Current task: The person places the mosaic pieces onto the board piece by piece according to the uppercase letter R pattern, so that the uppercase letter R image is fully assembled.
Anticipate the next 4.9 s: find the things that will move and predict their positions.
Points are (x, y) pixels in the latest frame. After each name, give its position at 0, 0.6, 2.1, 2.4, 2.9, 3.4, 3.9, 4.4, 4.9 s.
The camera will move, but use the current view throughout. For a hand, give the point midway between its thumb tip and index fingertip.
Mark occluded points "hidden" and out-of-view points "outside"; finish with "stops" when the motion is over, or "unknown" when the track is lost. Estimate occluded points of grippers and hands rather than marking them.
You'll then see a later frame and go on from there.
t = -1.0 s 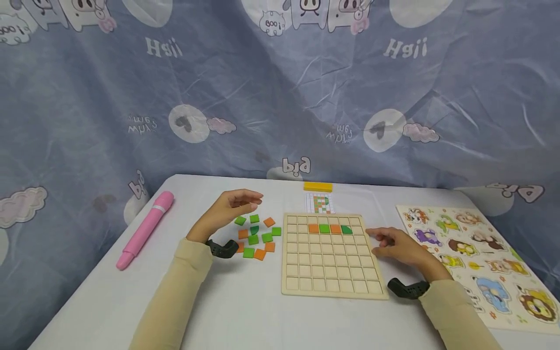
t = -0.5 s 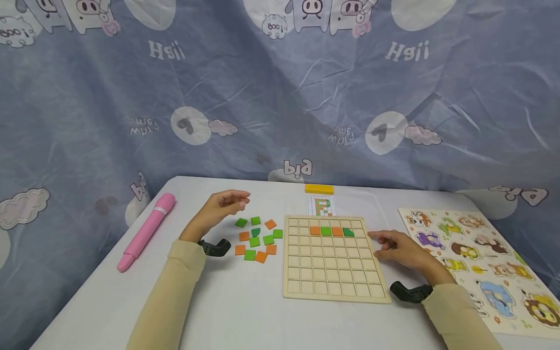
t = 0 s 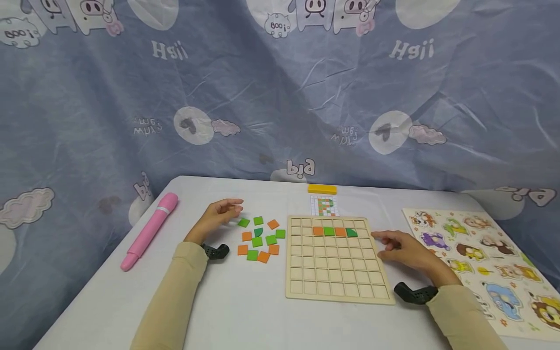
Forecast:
light green square tile: (244, 223) (244, 223) (247, 213) (257, 213) (271, 218) (290, 225) (309, 233) (314, 236) (318, 238)
left hand: (247, 207) (244, 221) (250, 216) (260, 216) (275, 220) (293, 228) (312, 235) (320, 238) (322, 240)

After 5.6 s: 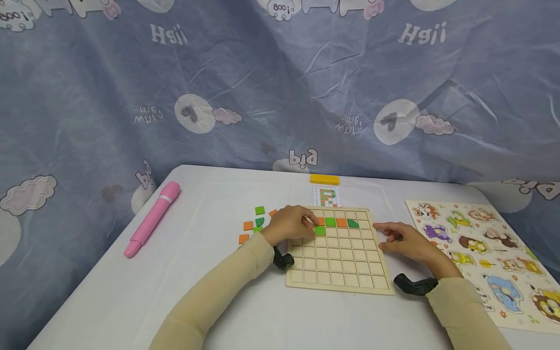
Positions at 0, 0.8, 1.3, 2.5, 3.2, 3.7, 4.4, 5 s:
orange square tile: (244, 238) (244, 238) (244, 238) (244, 238) (243, 227) (259, 227) (300, 229) (318, 232)
left hand: (322, 232) (278, 221) (256, 222) (246, 240) (246, 230) (261, 230) (301, 231) (322, 235)

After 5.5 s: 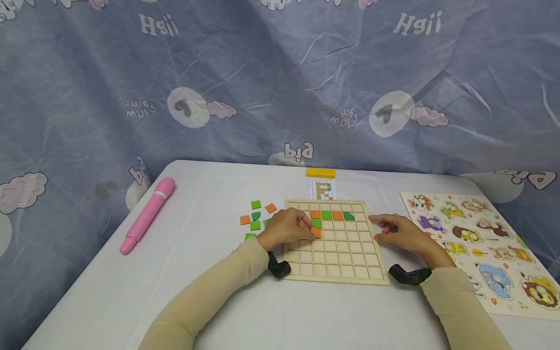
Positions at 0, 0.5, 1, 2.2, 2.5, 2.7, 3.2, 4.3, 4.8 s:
light green square tile: (255, 204) (255, 204) (255, 204) (255, 204) (255, 204) (255, 204) (256, 204) (260, 200) (281, 204)
left hand: (319, 234) (320, 235) (321, 235) (269, 195) (261, 194) (259, 196) (260, 204) (265, 202) (285, 205)

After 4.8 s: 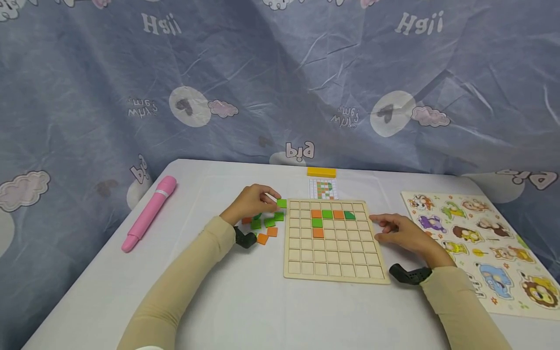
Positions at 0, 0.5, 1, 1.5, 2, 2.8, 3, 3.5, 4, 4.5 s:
light green square tile: (282, 203) (302, 212) (319, 223) (327, 231) stops
left hand: (286, 205) (307, 214) (325, 225) (332, 234) (334, 235) (334, 235) (327, 233) (295, 220) (261, 210) (252, 208)

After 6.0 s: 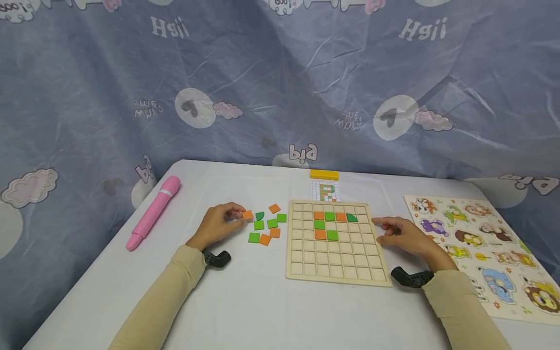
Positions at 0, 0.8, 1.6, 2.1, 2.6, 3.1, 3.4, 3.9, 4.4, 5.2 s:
orange square tile: (247, 215) (292, 224) (338, 228) (342, 233) stops
left hand: (250, 218) (294, 225) (342, 229) (346, 232) (348, 236) (347, 237) (348, 236) (326, 223) (297, 210) (266, 205)

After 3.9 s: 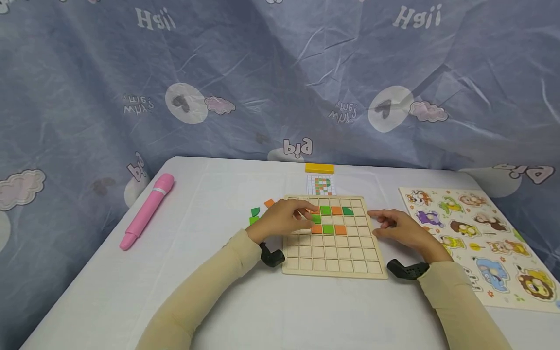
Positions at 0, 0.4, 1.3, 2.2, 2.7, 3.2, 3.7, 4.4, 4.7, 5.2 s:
dark green quarter-circle tile: (255, 211) (255, 211) (255, 211) (255, 210) (256, 207) (283, 205) (316, 213) (349, 222) (352, 227) (352, 230)
left hand: (321, 218) (292, 206) (262, 202) (258, 211) (260, 209) (286, 209) (320, 217) (354, 227) (357, 232) (355, 232)

